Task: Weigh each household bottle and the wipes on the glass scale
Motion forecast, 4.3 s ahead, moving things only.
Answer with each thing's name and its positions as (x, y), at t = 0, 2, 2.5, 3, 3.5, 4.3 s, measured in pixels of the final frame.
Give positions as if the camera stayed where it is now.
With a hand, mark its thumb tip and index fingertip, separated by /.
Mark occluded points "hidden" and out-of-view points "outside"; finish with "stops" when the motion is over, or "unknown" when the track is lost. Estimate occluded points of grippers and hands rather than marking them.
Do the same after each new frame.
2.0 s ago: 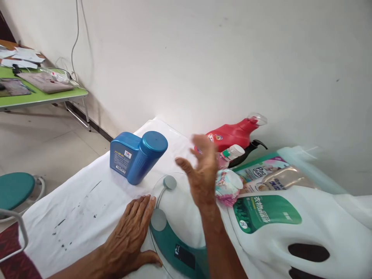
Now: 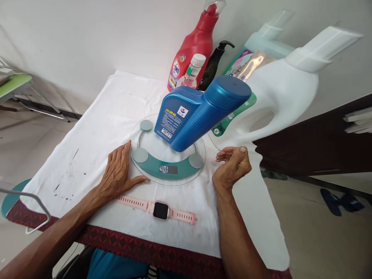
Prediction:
pack of wet wipes: (199, 110) (199, 110) (197, 104) (195, 104) (183, 118) (175, 131)

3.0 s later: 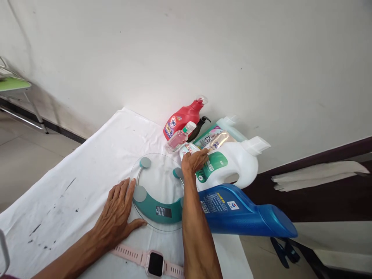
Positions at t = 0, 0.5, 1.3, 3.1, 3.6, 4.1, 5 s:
small clear bottle with white cap: (180, 136) (180, 136) (180, 136) (180, 136) (180, 136) (177, 139) (185, 167)
pack of wet wipes: (188, 153) (183, 165) (177, 175) (135, 116) (139, 115) stops
right hand: (190, 154)/(201, 148) (183, 173)/(197, 165) (199, 209)/(198, 210) (135, 115)/(140, 109) (155, 114)/(175, 108) (184, 124)/(189, 123) (196, 181)/(201, 170)

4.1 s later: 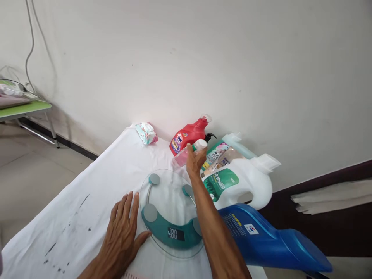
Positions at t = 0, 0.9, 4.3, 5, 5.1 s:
small clear bottle with white cap: (186, 155) (177, 127) stops
red detergent bottle: (188, 136) (188, 136) (204, 130) (204, 169) (200, 170)
left hand: (149, 224)/(140, 195) (152, 225)/(143, 192) (212, 127)/(199, 140) (208, 167)/(188, 191) (202, 167)/(186, 190)
right hand: (193, 141)/(197, 140) (210, 200)/(213, 188) (223, 248)/(219, 233) (230, 256)/(238, 241) (230, 254)/(236, 240)

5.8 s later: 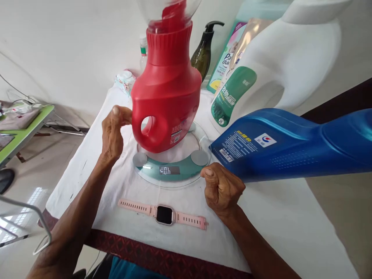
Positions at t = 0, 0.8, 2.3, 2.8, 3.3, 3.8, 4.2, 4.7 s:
blue plastic bottle: (282, 147) (282, 147) (282, 147) (282, 147) (272, 146) (319, 159) (216, 89) (166, 114)
red detergent bottle: (166, 95) (166, 95) (108, 77) (109, 73) stops
left hand: (110, 108)/(126, 122) (103, 121)/(117, 129) (97, 68)/(98, 87) (104, 72)/(91, 78) (286, 154)/(287, 107) (359, 186)/(287, 138) (261, 94)/(212, 69) (176, 118)/(157, 103)
right hand: (208, 168)/(201, 179) (209, 159)/(203, 176) unknown

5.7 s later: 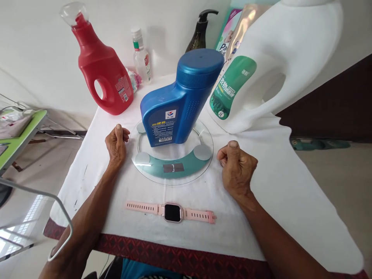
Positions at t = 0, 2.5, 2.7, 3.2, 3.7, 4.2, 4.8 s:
dark olive pump bottle: (198, 37) (194, 55) (195, 55) (172, 93) (167, 113) stops
left hand: (118, 123)/(129, 135) (208, 31)/(199, 29) (203, 31)/(197, 34) (192, 58)/(177, 68) (187, 98)/(171, 99) (121, 127)/(130, 131) (121, 130)/(129, 133)
right hand: (233, 141)/(218, 162) (236, 144)/(226, 164) (235, 144)/(225, 163) (231, 142)/(221, 163) (229, 145)/(216, 165) (228, 140)/(217, 162) (228, 138)/(216, 161)

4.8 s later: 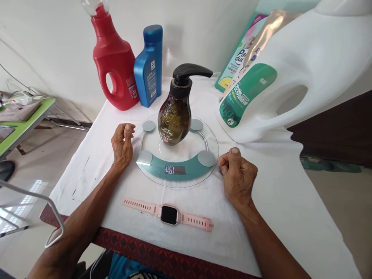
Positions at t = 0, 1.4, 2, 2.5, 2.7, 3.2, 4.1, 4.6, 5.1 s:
dark olive pump bottle: (175, 111) (122, 87) (121, 95) stops
large white detergent jug with green label: (294, 78) (294, 78) (294, 78) (280, 85) (275, 84) (238, 86) (199, 89) (199, 89) (195, 97)
left hand: (128, 125)/(135, 129) (138, 94)/(115, 85) (141, 109)/(114, 97) (143, 133)/(137, 126) (142, 134)/(137, 127) (139, 134)/(138, 128) (140, 133)/(139, 129) (140, 133)/(139, 129) (156, 155)/(139, 133)
right hand: (237, 146)/(220, 168) (232, 146)/(224, 167) (259, 146)/(243, 161) (300, 67)/(296, 100) (300, 66)/(312, 96) (265, 74)/(288, 118) (275, 134)/(240, 148) (249, 141)/(228, 157) (248, 118)/(221, 127)

